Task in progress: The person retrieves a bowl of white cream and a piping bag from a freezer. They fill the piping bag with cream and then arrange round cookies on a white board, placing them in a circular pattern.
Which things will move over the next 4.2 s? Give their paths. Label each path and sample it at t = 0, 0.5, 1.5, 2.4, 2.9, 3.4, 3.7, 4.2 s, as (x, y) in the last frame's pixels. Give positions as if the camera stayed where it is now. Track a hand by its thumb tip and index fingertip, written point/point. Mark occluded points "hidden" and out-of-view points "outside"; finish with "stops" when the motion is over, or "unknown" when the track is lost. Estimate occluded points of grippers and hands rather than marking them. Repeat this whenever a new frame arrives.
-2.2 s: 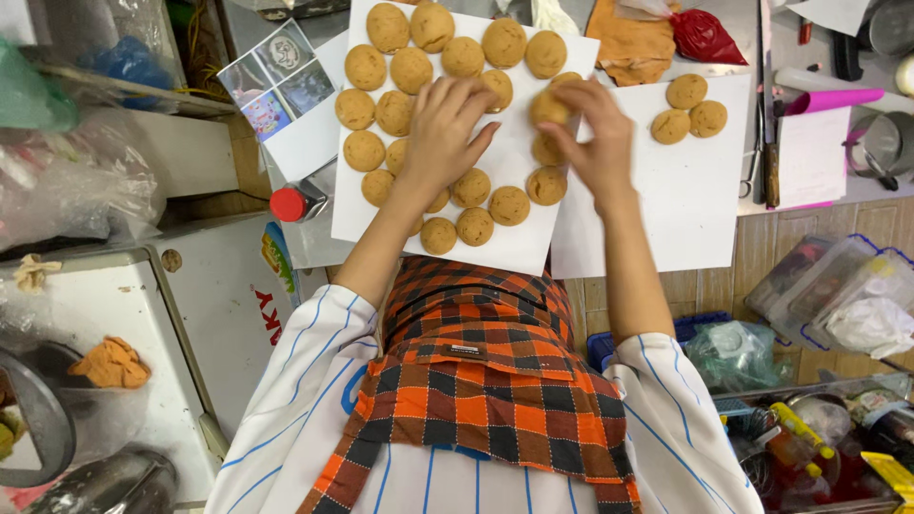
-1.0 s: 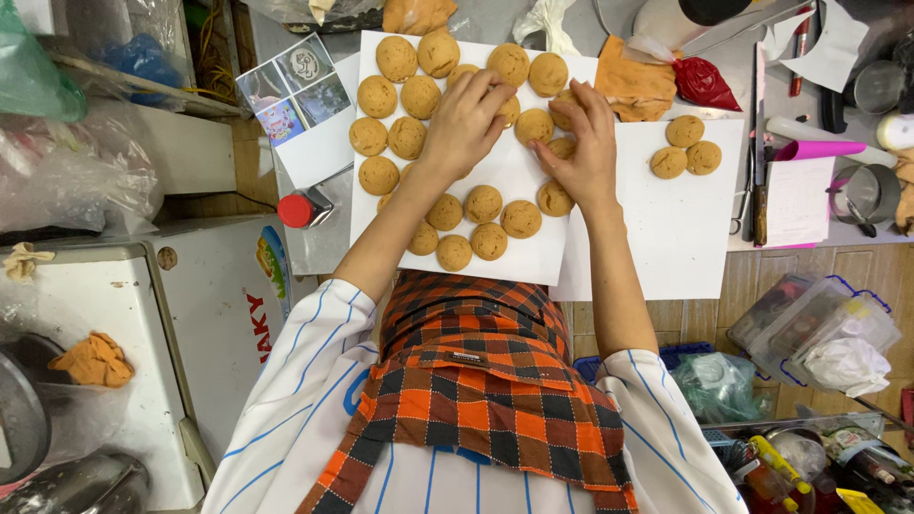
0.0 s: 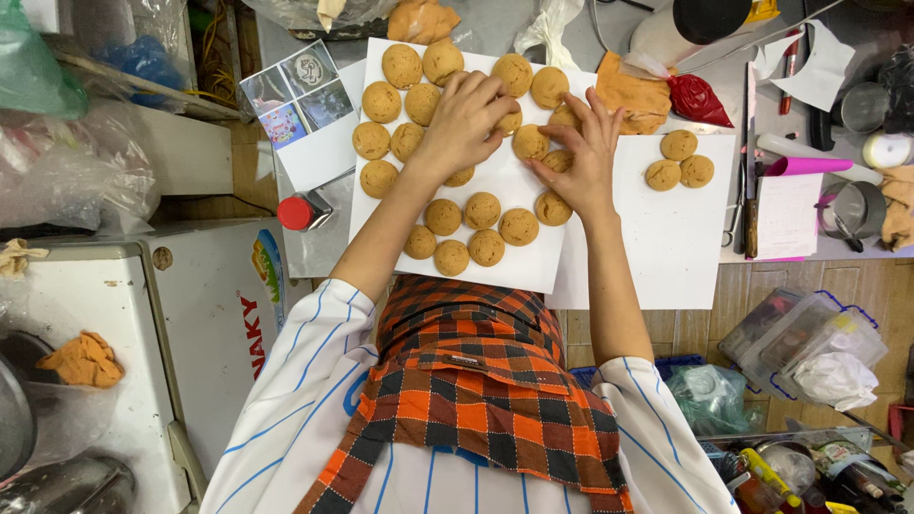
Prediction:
square white board: (476, 164) (476, 164) (461, 168) (458, 166) (435, 169) (464, 158) stops
round golden cookie: (530, 143) (533, 122) (521, 105) stops
round golden cookie: (507, 119) (499, 130) hidden (484, 114) stops
round golden cookie: (607, 244) (607, 244) (607, 244) (607, 244) (607, 244) (607, 244) (601, 243) (516, 162)
round golden cookie: (407, 141) (407, 141) (407, 141) (407, 141) (407, 141) (407, 141) (396, 147) (451, 125)
left hand: (498, 130)/(510, 111) (496, 139)/(500, 124) (517, 122)/(534, 46) (359, 99)/(354, 60) (324, 101)/(323, 70) (377, 73)/(380, 53) (393, 160)/(390, 138) (435, 136)/(431, 117)
right hand: (527, 163)/(543, 134) (530, 143)/(547, 109) (543, 133)/(570, 90) (559, 124)/(580, 89) (500, 69)/(486, 55) (642, 201)/(663, 180) (589, 252)/(616, 230) (504, 190)/(522, 147)

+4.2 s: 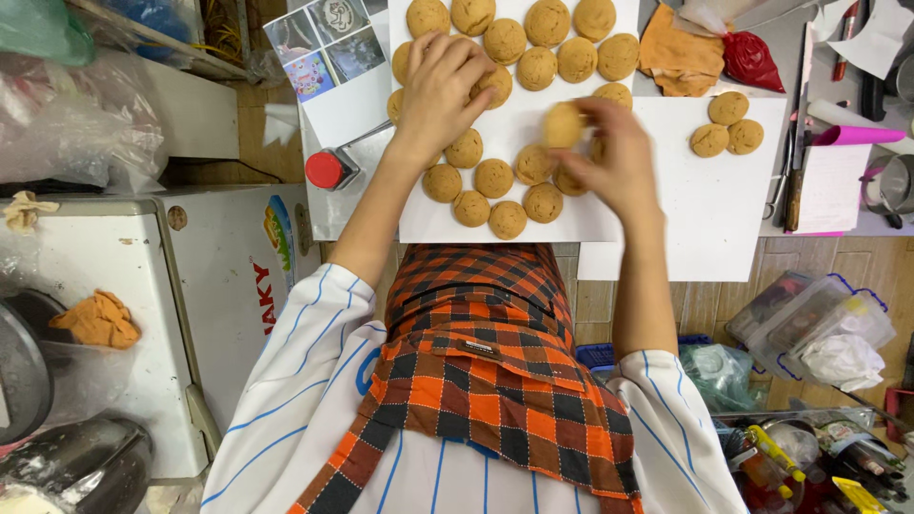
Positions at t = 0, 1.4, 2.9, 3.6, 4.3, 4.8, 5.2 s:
round golden cookie: (563, 126) (520, 137) hidden hidden (497, 140) stops
round golden cookie: (708, 140) (556, 110) (530, 113) stops
round golden cookie: (744, 136) (744, 136) (575, 143) stops
round golden cookie: (728, 107) (728, 107) (728, 107) (719, 82) (568, 102) stops
left hand: (489, 93)/(487, 72) (516, 158)/(521, 140) (571, 162)/(581, 138) (539, 148)/(550, 121) (482, 124)/(491, 94) (385, 123)/(380, 84) (394, 123)/(387, 88)
right hand: (558, 153)/(582, 106) (556, 136)/(568, 86) (673, 94)/(687, 72) (692, 101)/(727, 66) (620, 109)/(635, 78) (574, 120)/(589, 96) (556, 118)/(581, 90)

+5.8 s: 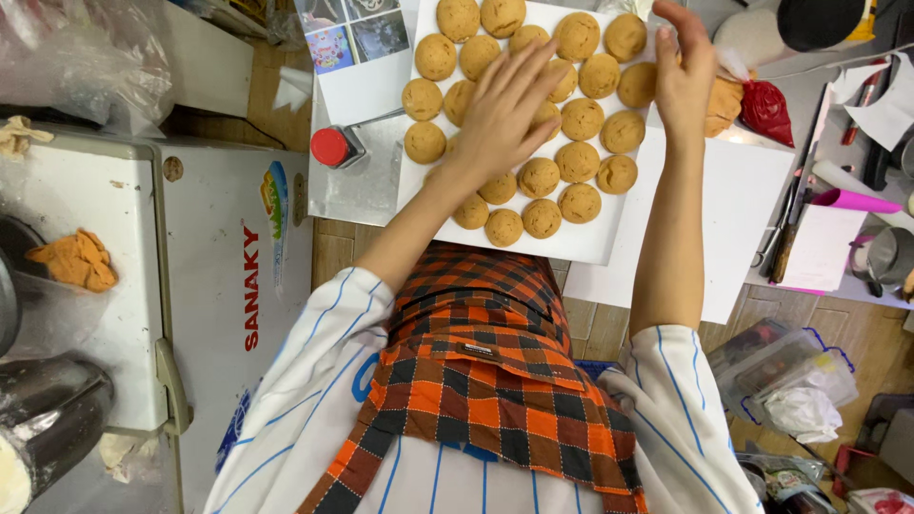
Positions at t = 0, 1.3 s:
left hand: (559, 120)/(561, 63) (371, 62)/(386, 8)
right hand: (665, 32)/(661, 13) (709, 41)/(654, 2)

